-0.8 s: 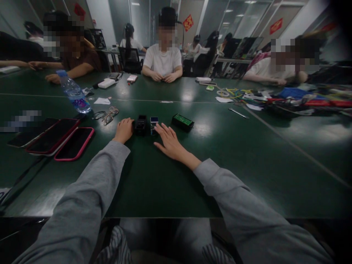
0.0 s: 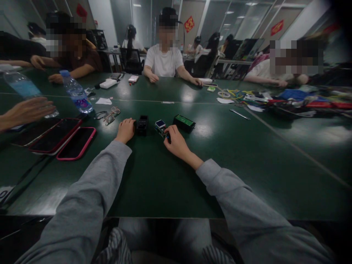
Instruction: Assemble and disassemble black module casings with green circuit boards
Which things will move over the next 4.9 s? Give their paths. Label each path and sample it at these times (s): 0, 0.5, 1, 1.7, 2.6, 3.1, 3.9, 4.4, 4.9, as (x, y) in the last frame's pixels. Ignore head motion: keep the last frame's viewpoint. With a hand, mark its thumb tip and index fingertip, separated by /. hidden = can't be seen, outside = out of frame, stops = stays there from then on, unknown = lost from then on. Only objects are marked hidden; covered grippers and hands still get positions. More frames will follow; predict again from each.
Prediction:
black module casing: (142, 125) (142, 125) (142, 125) (142, 126) (143, 126) (142, 125) (149, 138) (163, 122) (165, 126)
left hand: (133, 126)/(136, 121) (133, 127)/(136, 121) (133, 125)/(136, 117) (136, 129)/(143, 117) (137, 128)/(143, 116) (137, 121)/(137, 111) (141, 118)/(142, 119) stops
right hand: (166, 138)/(164, 133) (166, 136)/(168, 127) (164, 138)/(164, 129) (163, 139)/(163, 129) (166, 137)/(163, 128) (168, 134)/(168, 128) (153, 146)/(149, 135) (167, 129)/(165, 119) (168, 131)/(167, 122)

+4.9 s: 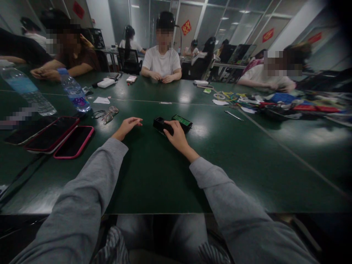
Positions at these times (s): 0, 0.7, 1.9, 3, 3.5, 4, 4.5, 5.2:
black module casing: (162, 125) (161, 126) (159, 128) (158, 129) (156, 129) (153, 132) stops
left hand: (141, 119)/(142, 120) (141, 121)/(142, 121) (141, 121)/(143, 121) (141, 122)/(143, 121) (142, 121)/(143, 121) (150, 122)/(151, 124) (151, 125)/(152, 124) (148, 121)/(152, 125)
right hand: (166, 130)/(165, 122) (164, 135)/(164, 122) (163, 137)/(161, 123) (161, 138)/(160, 124) (160, 139)/(158, 125) (160, 139)/(152, 129) (157, 141)/(151, 130) (159, 134)/(161, 128)

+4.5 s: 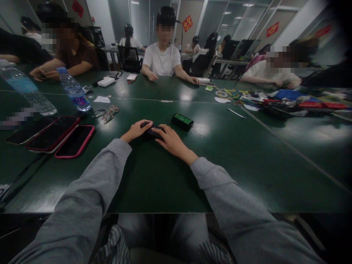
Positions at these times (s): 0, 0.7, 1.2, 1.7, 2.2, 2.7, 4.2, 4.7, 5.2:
right hand: (157, 140)/(152, 129) (159, 133)/(161, 126) (159, 134)/(162, 127) (163, 136)/(157, 124) (157, 138)/(155, 128) (158, 138)/(154, 133) (158, 137)/(157, 123) (158, 136)/(156, 127) (158, 137)/(157, 129)

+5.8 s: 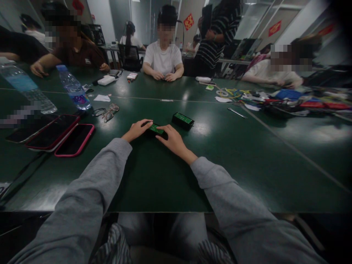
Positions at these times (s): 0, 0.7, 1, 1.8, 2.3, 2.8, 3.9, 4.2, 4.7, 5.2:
green circuit board with small screen: (156, 129) (157, 128) (157, 127) (157, 127) (157, 127) (156, 124) (157, 125) (157, 124) (146, 116) (147, 119)
left hand: (152, 123)/(153, 122) (150, 122)/(147, 118) (149, 121)/(145, 126) (150, 121)/(147, 125) (150, 121)/(148, 125) (147, 118)/(145, 123) (147, 118)/(145, 122) (148, 117)/(145, 122) (134, 111)/(135, 117) (138, 114)/(136, 119)
right hand: (158, 137)/(158, 129) (157, 138)/(162, 126) (159, 136)/(161, 124) (159, 135)/(161, 124) (159, 137)/(161, 125) (160, 137)/(164, 120) (160, 137)/(163, 125) (162, 137)/(163, 126) (158, 139)/(161, 127) (155, 142)/(157, 128)

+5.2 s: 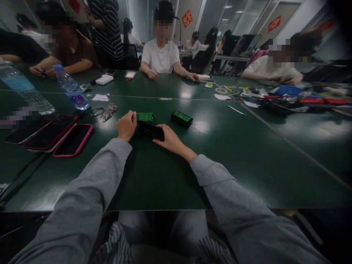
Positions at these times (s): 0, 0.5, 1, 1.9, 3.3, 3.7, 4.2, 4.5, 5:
black module casing: (153, 132) (152, 132) (152, 132) (152, 132) (151, 132) (152, 132) (151, 132) (153, 131) (162, 120)
right hand: (154, 141)/(155, 127) (154, 141)/(155, 127) (154, 141)/(155, 128) (154, 141)/(155, 127) (152, 142)/(154, 127) (152, 141)/(155, 127) (152, 141)/(155, 127) (155, 138)/(156, 125) (164, 128)/(167, 115)

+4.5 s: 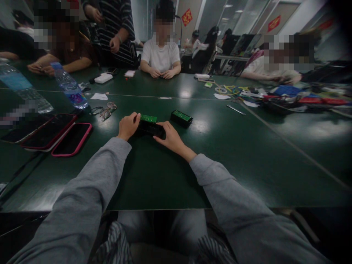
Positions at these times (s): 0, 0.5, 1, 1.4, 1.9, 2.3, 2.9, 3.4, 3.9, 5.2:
green circuit board with small screen: (148, 119) (146, 120) (148, 120) (146, 120) (148, 119) (148, 119) (148, 119) (148, 119) (146, 118) (131, 113)
black module casing: (152, 130) (162, 119) (168, 118) (161, 121) (153, 130) stops
left hand: (140, 115)/(138, 120) (141, 115)/(138, 120) (141, 115)/(138, 120) (140, 114)/(138, 119) (139, 113)/(137, 119) (139, 113)/(138, 115) (144, 119)/(142, 114) (146, 123)/(143, 113) (145, 122)/(141, 116) (134, 114)/(130, 108)
right hand: (155, 137)/(156, 125) (164, 127)/(167, 115) (171, 126)/(171, 112) (166, 129)/(165, 115) (155, 137)/(158, 124) (154, 141)/(154, 128) (155, 137)/(155, 128) stops

